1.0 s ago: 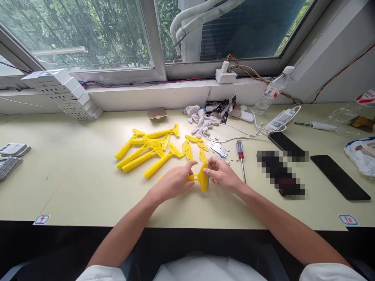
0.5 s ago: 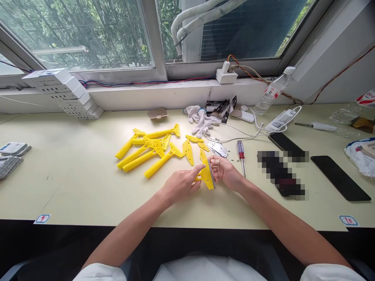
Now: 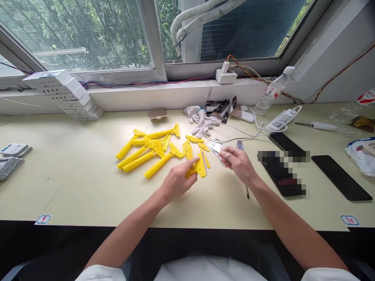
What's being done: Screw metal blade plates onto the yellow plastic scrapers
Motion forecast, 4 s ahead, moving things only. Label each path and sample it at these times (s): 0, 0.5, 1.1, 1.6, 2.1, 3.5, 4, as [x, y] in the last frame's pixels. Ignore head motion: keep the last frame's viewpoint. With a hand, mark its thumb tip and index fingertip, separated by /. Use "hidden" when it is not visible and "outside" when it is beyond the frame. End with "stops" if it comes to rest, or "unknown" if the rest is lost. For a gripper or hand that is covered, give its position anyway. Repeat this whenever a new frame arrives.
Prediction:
yellow plastic scraper with metal blade: [193, 169] [184, 175] [186, 176] [190, 180] [191, 181] [187, 180] [186, 177]
screwdriver with red and clear purple handle: [243, 162] [243, 162] [243, 162] [243, 162] [243, 162] [245, 161] [249, 152]
left hand: [193, 174]/[198, 159] [193, 169]/[191, 168] [195, 171]/[193, 172] [202, 176]/[200, 179] [202, 177]/[200, 180] [197, 176]/[196, 175] [196, 173]/[194, 172]
right hand: [221, 152]/[219, 158] [230, 164]/[233, 166] [221, 166]/[221, 167] [210, 171]/[208, 173] [209, 171]/[209, 173] [241, 155]/[241, 146] [266, 138]/[264, 140]

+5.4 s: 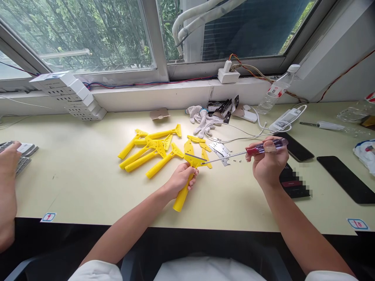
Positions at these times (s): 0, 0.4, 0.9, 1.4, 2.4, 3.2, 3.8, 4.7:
screwdriver with red and clear purple handle: [248, 152] [248, 152] [248, 152] [247, 155] hidden [243, 162] [241, 153] [237, 150]
left hand: [197, 173]/[195, 172] [199, 173]/[196, 173] [199, 175]/[197, 176] [200, 176]/[197, 177] [199, 173]/[197, 173] [197, 173]/[196, 173] [196, 170]/[193, 171] [193, 168]/[190, 166]

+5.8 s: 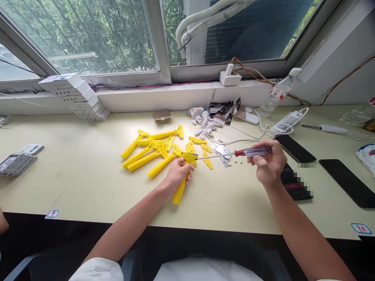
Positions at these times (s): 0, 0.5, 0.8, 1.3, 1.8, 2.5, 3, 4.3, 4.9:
yellow plastic scraper with metal blade: [185, 173] [184, 173] [184, 173] [185, 173] [187, 173] [197, 182] [197, 176] [198, 178] [186, 171]
screwdriver with red and clear purple handle: [237, 153] [236, 154] [237, 152] [248, 150] [240, 172] stops
left hand: [194, 168]/[191, 167] [193, 167]/[190, 167] [193, 167]/[190, 166] [193, 168]/[192, 166] [196, 172]/[196, 173] [200, 186]/[207, 171] [197, 179]/[206, 168] [198, 178]/[206, 169] [190, 172]/[194, 160]
right hand: [253, 155]/[256, 149] [248, 153]/[254, 149] [252, 151]/[255, 145] [265, 139]/[265, 138] [239, 155]/[244, 157] [220, 160]/[221, 166] [209, 174]/[212, 176] [211, 174]/[216, 180] [243, 152]/[253, 163]

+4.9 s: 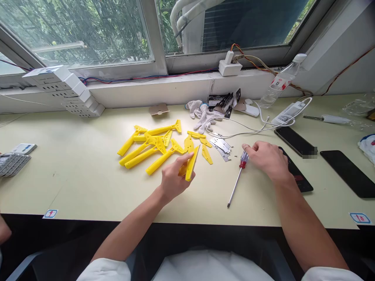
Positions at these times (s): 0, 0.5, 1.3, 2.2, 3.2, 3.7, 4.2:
yellow plastic scraper with metal blade: [185, 167] [184, 170] [193, 180] [196, 182] [186, 171] stops
screwdriver with red and clear purple handle: [241, 168] [251, 160] [257, 158] [218, 169] [280, 149] [249, 148] [246, 150]
left hand: [189, 168]/[193, 155] [192, 163]/[189, 167] [202, 183]/[200, 186] [204, 186]/[200, 192] [196, 164]/[193, 166] stops
right hand: [244, 145]/[254, 156] [252, 142]/[254, 150] [243, 153]/[240, 153] [209, 175]/[212, 175] [343, 128]/[295, 143] [278, 133]/[272, 142] [271, 135]/[268, 143]

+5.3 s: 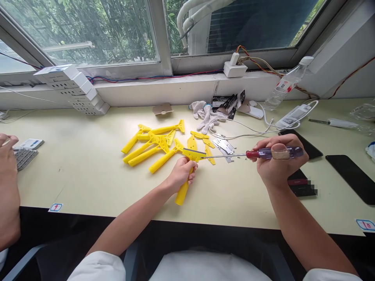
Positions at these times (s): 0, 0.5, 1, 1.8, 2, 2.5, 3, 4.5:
screwdriver with red and clear purple handle: [248, 155] [247, 155] [232, 161] [244, 162] [244, 162] [243, 162] [238, 160] [240, 148]
right hand: [274, 142]/[268, 149] [273, 142]/[268, 150] [242, 167]/[245, 165] [262, 159]/[263, 161] [263, 159]/[263, 162] [260, 160]/[262, 162] [245, 162]/[253, 156] [262, 148]/[267, 135]

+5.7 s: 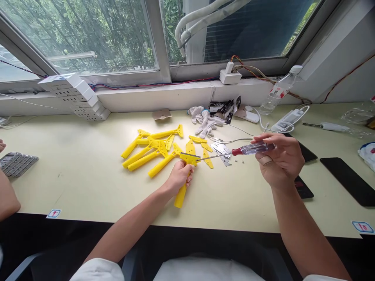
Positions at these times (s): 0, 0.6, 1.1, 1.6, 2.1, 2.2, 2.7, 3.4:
right hand: [257, 153]/[268, 142] [252, 155]/[270, 143] [257, 161]/[259, 150] [254, 159]/[261, 150] [245, 159]/[257, 147] [244, 158]/[259, 144] [248, 155]/[258, 138] [242, 155]/[256, 143]

